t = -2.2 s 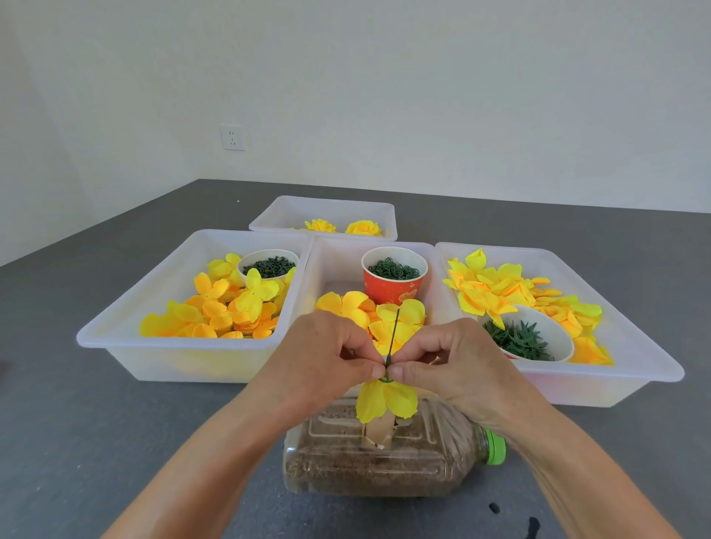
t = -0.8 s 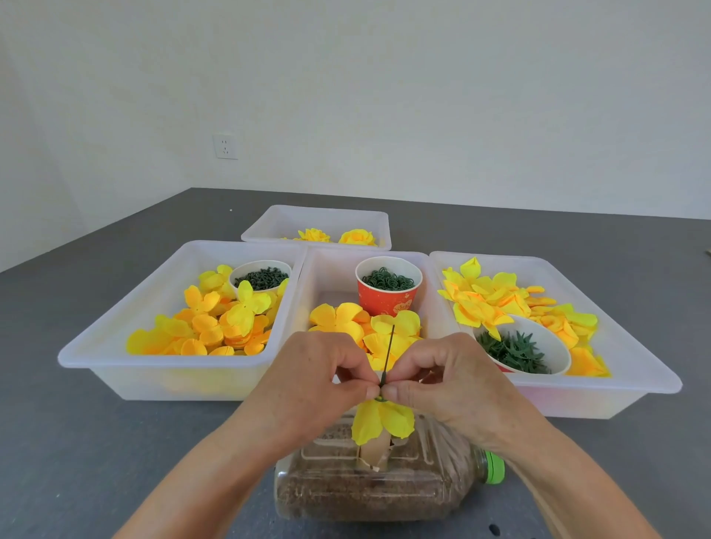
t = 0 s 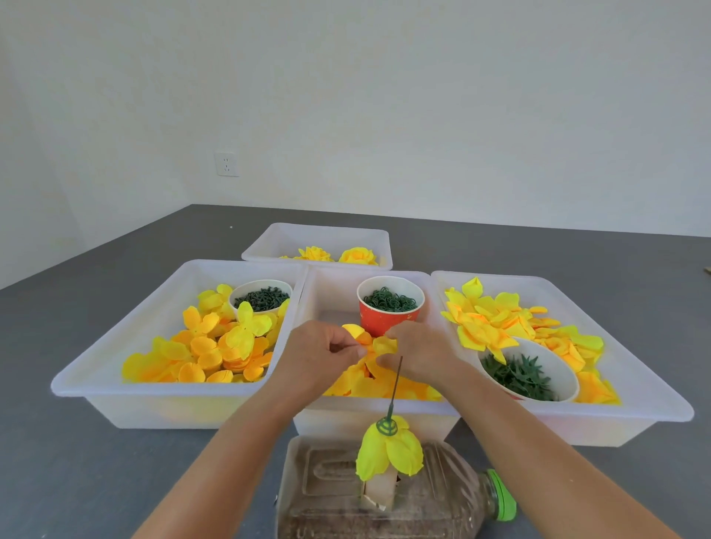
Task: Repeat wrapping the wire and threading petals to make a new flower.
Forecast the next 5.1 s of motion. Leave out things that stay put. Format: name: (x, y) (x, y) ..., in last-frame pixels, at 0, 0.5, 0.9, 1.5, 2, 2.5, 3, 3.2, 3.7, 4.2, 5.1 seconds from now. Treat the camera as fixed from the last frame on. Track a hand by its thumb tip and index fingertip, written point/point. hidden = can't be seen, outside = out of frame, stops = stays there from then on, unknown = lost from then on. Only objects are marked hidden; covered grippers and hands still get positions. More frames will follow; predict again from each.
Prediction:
yellow rounded four-petal layer: (386, 351) (411, 326) (406, 323) (382, 316) (397, 317) (397, 329) (407, 307) (410, 310) (411, 332) (404, 356) (399, 365)
left hand: (363, 349)/(361, 359) (359, 342)/(359, 348) (386, 319)/(378, 309) (362, 313)/(358, 309) (359, 309)/(358, 306) (376, 333)/(372, 308) (390, 313)/(388, 281) (395, 311)/(397, 290) (406, 336)/(400, 332) (402, 348)/(399, 349) (400, 368)/(398, 360)
right hand: (377, 354)/(388, 335) (404, 313)/(406, 322) (399, 299)/(392, 296) (398, 327)/(395, 313) (413, 320)/(415, 307) (419, 326)/(417, 305) (418, 310)/(398, 286) (412, 323)/(393, 293) (417, 345)/(396, 324) (395, 348)/(386, 341) (390, 354)/(379, 349)

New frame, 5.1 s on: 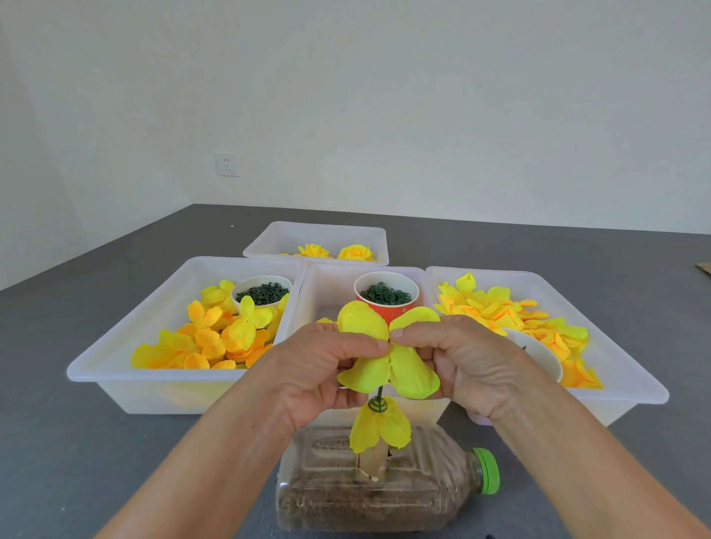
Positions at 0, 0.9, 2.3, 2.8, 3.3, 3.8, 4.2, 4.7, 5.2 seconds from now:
yellow rounded four-petal layer: (389, 348) (385, 375) (383, 395) (381, 402) (381, 403) (381, 411) (380, 417) stops
yellow rounded four-petal layer: hidden hidden hidden hidden hidden hidden hidden (381, 357) (398, 326)
left hand: (390, 351)/(388, 344) (381, 360)/(382, 364) (379, 391)/(373, 369) (376, 402)/(370, 376) (374, 407)/(377, 367) (389, 398)/(391, 384) (388, 402)/(382, 397) (384, 401)/(382, 399) (390, 401)/(391, 396)
right hand: (381, 339)/(372, 335) (379, 367)/(372, 361) (378, 389)/(369, 376) (376, 402)/(369, 389) (376, 401)/(369, 379) (378, 402)/(368, 370) (388, 364)/(385, 346) (393, 353)/(391, 344) (392, 315)/(419, 321)

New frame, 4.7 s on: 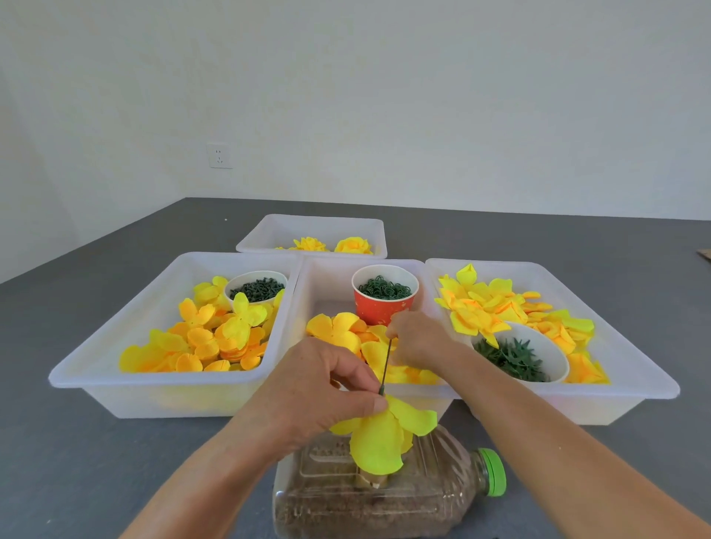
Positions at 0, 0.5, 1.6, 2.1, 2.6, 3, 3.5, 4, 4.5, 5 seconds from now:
yellow rounded four-petal layer: (381, 420) (381, 423) (385, 424) (384, 424) (384, 423) (384, 425) (384, 427) (385, 426) (385, 428) (384, 440)
yellow rounded four-petal layer: (381, 353) (398, 322) (424, 275) (423, 292) (398, 331) (391, 335) (397, 339) (392, 340) (391, 351) (383, 380)
left hand: (385, 404)/(382, 403) (391, 404)/(392, 400) (391, 405)/(391, 402) (389, 405)/(389, 402) (385, 402)/(381, 396) (390, 406)/(372, 398) (391, 404)/(369, 398) (385, 401)/(381, 396) (391, 401)/(383, 394) (382, 412)/(387, 400)
right hand: (393, 349)/(391, 340) (392, 310)/(420, 316) (421, 278)/(430, 268) (426, 300)/(415, 291) (399, 336)/(381, 315) (385, 338)/(378, 321) (392, 344)/(387, 325) (383, 340)/(381, 322) (388, 332)/(377, 332) (372, 385)/(372, 359)

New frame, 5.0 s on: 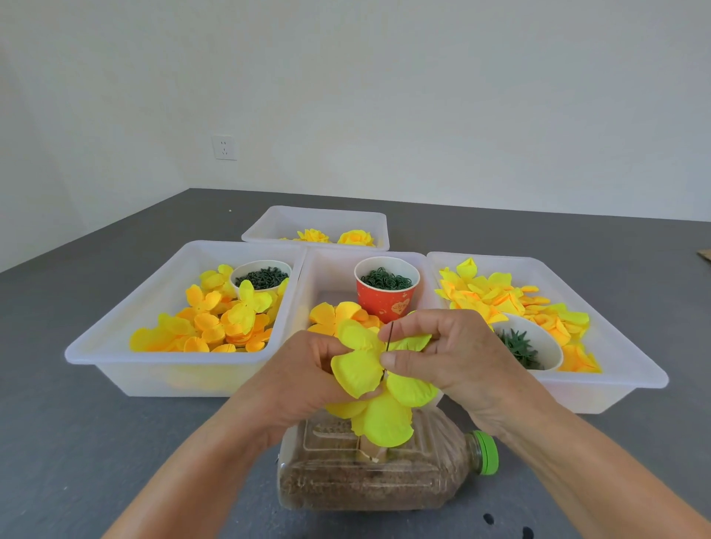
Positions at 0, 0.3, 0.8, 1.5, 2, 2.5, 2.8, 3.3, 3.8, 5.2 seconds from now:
yellow rounded four-petal layer: (384, 413) (384, 416) (378, 418) (375, 425) (376, 424) (374, 427) (373, 429) (373, 429) (372, 428) (378, 425)
yellow rounded four-petal layer: (384, 360) (382, 369) (384, 379) (382, 386) (382, 385) (380, 391) (379, 393) (378, 393) (382, 396) (386, 396)
left hand: (383, 390)/(387, 378) (361, 398)/(373, 374) (356, 383)/(364, 364) (347, 390)/(361, 365) (348, 387)/(362, 364) (347, 383)/(360, 365) (345, 377)/(358, 364) (375, 361)/(379, 337) (386, 381)/(389, 381) (388, 380)/(387, 383)
right hand: (373, 364)/(374, 340) (369, 369)/(373, 350) (371, 377)/(373, 352) (367, 386)/(368, 366) (390, 370)/(368, 364) (370, 392)/(368, 372) (367, 387)/(375, 386) (366, 392)/(380, 395) (379, 393)/(383, 387) (499, 278)/(496, 272)

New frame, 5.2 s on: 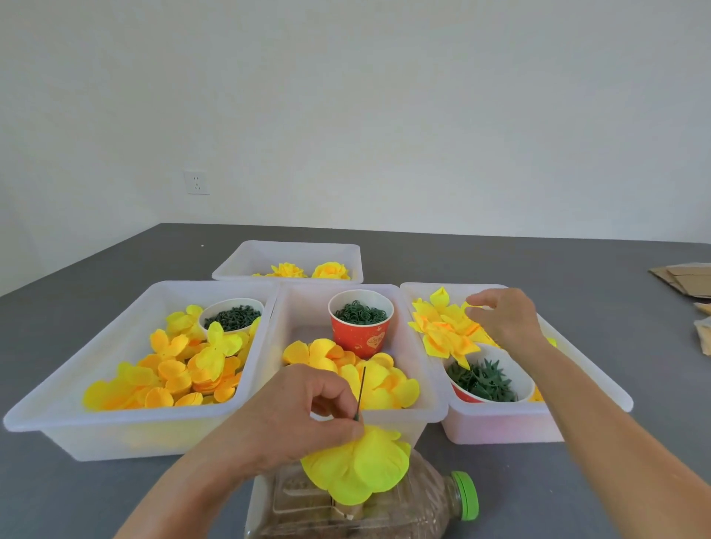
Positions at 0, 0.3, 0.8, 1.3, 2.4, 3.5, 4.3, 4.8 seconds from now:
yellow pointed four-petal layer: hidden hidden (460, 321) (460, 316) (421, 323) (365, 360) stops
left hand: (359, 428)/(357, 433) (359, 431)/(358, 435) (362, 429)/(361, 437) (362, 429)/(358, 434) (361, 428)/(362, 437) (359, 425)/(354, 426) (354, 422)/(344, 411) (355, 423)/(357, 419)
right hand: (469, 309)/(465, 303) (462, 325)/(457, 313) (461, 331)/(455, 323) (468, 312)/(464, 297) (424, 316)/(429, 311) (362, 372)/(347, 351) (349, 367)/(338, 351) (355, 367)/(344, 351)

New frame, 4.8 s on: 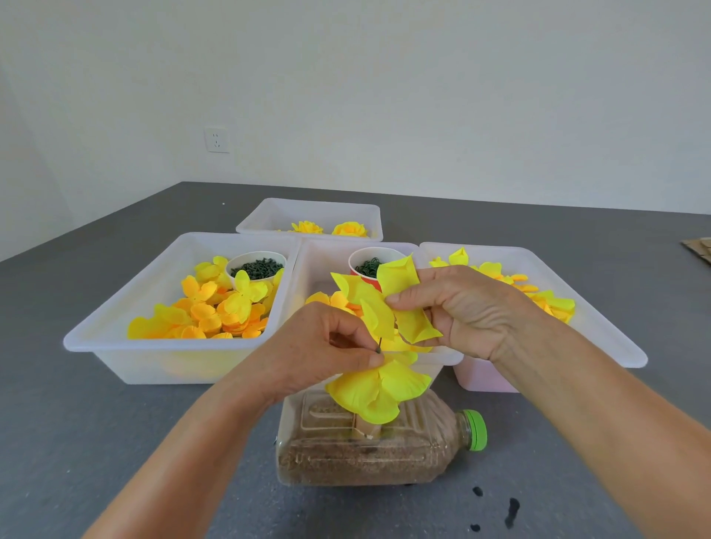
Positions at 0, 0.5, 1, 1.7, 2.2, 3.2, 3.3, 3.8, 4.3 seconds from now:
yellow pointed four-petal layer: (387, 302) (389, 301) (387, 302) (387, 301) (389, 306) (379, 335) (379, 337) (380, 348) (379, 351)
left hand: (377, 357)/(379, 354) (377, 357)/(383, 353) (373, 361)/(379, 350) (385, 298)/(376, 286) (385, 301)/(384, 294) (370, 336)/(369, 309) (368, 334)/(368, 308) (368, 342)/(368, 318) (371, 344)/(370, 320)
right hand: (380, 305)/(369, 292) (391, 311)/(374, 298) (391, 310)/(371, 295) (390, 309)/(368, 295) (391, 308)/(369, 294) (380, 335)/(363, 319) (382, 336)/(365, 320) (381, 350)/(365, 329) (380, 351)/(366, 333)

